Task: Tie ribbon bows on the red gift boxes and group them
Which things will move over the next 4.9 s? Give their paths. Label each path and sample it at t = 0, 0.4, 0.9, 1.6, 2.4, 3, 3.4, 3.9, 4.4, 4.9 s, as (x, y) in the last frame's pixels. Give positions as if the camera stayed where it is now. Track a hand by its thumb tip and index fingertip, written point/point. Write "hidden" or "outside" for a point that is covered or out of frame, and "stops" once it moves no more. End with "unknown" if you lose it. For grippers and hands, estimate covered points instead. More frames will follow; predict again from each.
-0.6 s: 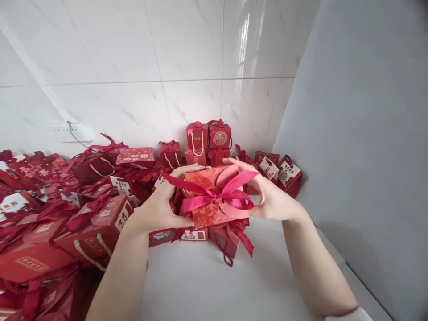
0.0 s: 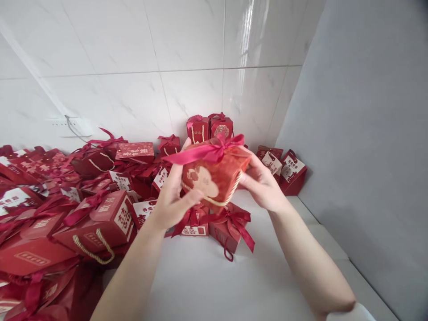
orange-red patterned gift box with flower emblem, bow and gold rope handle: (214, 174) (227, 179) (213, 171) (210, 170) (221, 180) (223, 170) (242, 187) (240, 167) (228, 185) (231, 182)
left hand: (205, 197)/(194, 148) (199, 173)/(201, 157) (187, 160)/(208, 160) (197, 169)/(198, 151) (211, 209)/(203, 155) (210, 188)/(231, 190) (225, 202)/(220, 160) (211, 187)/(208, 164) (214, 194)/(203, 152) (188, 171)/(182, 147)
right hand: (237, 175)/(231, 149) (239, 164)/(219, 168) (238, 160)/(223, 153) (218, 181)/(222, 148) (269, 152)/(268, 149) (297, 288)/(285, 287) (242, 143)/(242, 141) (250, 137)/(247, 136) (222, 136)/(221, 135) (229, 138)/(225, 135)

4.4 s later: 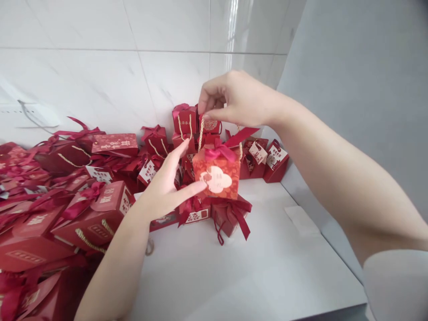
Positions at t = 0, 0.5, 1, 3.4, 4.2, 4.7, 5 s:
orange-red patterned gift box with flower emblem, bow and gold rope handle: (217, 174) (220, 171) (213, 158) hidden (93, 150) (7, 146) (59, 155)
left hand: (203, 184)/(191, 142) (175, 161)/(168, 137) (173, 159)/(174, 148) unknown
right hand: (210, 124)/(208, 122) (217, 126)/(213, 124) (209, 128)/(210, 121) (243, 175)/(233, 152) (244, 172)/(238, 146) (236, 175)/(228, 153) (230, 181)/(222, 160)

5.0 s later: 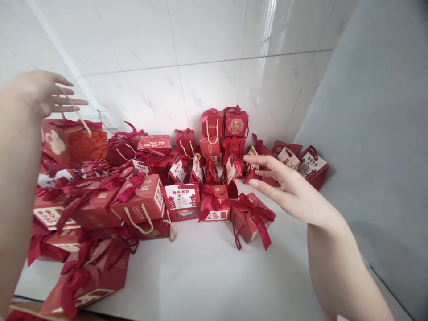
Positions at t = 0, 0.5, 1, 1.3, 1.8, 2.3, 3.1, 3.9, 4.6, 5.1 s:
orange-red patterned gift box with flower emblem, bow and gold rope handle: (120, 147) (222, 174) (227, 177) (238, 178) (246, 173) (240, 177) (246, 163) (235, 173) (206, 128) (210, 143)
right hand: (252, 182)/(245, 161) (211, 208)/(262, 138) (234, 192)/(252, 137) (254, 192)/(263, 134) (254, 173)/(251, 141) (243, 200)/(261, 130) (247, 188)/(264, 130) (240, 189)/(249, 152) (264, 185)/(260, 165) (264, 186)/(259, 170)

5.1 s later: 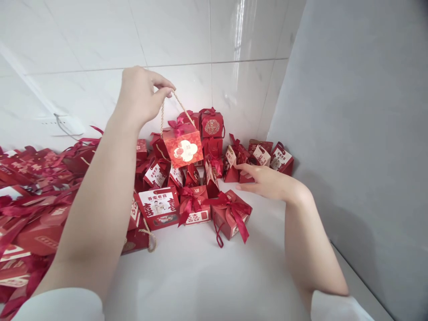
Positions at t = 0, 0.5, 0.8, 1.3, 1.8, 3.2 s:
orange-red patterned gift box with flower emblem, bow and gold rope handle: (183, 146) (191, 156) (182, 157) (221, 191) (176, 229) (238, 217)
small red gift box with bow and dark red cord handle: (231, 214) (231, 214) (231, 214) (231, 214) (230, 218) (253, 184)
left hand: (177, 91)/(176, 92) (181, 92)/(176, 76) (193, 106)/(188, 95) (198, 146)/(212, 129) (187, 179)/(200, 162) (237, 220)/(232, 210)
right hand: (238, 185)/(234, 169) (240, 183)/(236, 170) (233, 174)/(232, 147) (224, 199)/(221, 140) (221, 213)/(222, 183) (242, 223)/(243, 207)

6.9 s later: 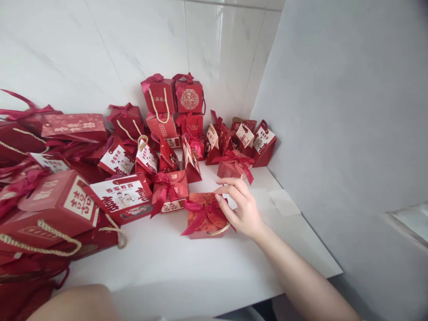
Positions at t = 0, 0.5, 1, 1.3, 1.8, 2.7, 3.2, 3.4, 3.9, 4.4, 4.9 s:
orange-red patterned gift box with flower emblem, bow and gold rope handle: (207, 217) (207, 217) (207, 217) (207, 217) (209, 216) (204, 218) (204, 212) (203, 212) (203, 212) (205, 207) (208, 210)
right hand: (221, 197)/(216, 196) (220, 203)/(213, 200) (226, 190)/(222, 186) (224, 187)/(232, 203) (217, 191)/(225, 199) (205, 230)/(199, 226) (208, 234)/(211, 233) (208, 233)/(212, 236) (208, 232)/(213, 237) (204, 250)/(208, 248) (232, 181)/(230, 189)

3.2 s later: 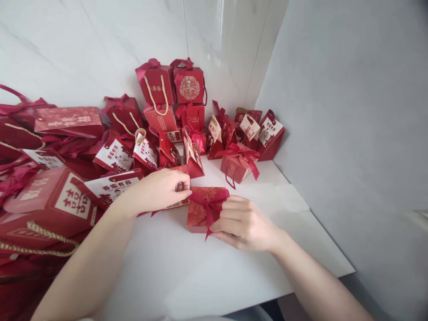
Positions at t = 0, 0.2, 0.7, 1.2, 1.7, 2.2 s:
left hand: (190, 192)/(181, 197) (192, 190)/(190, 192) (209, 202)/(207, 203) (208, 200)/(206, 201) (210, 195)/(208, 200) (210, 202)/(207, 204)
right hand: (212, 233)/(215, 232) (211, 232)/(216, 235) (212, 231)/(217, 236) (208, 251)/(212, 249) (237, 176)/(235, 185) (224, 202)/(239, 211)

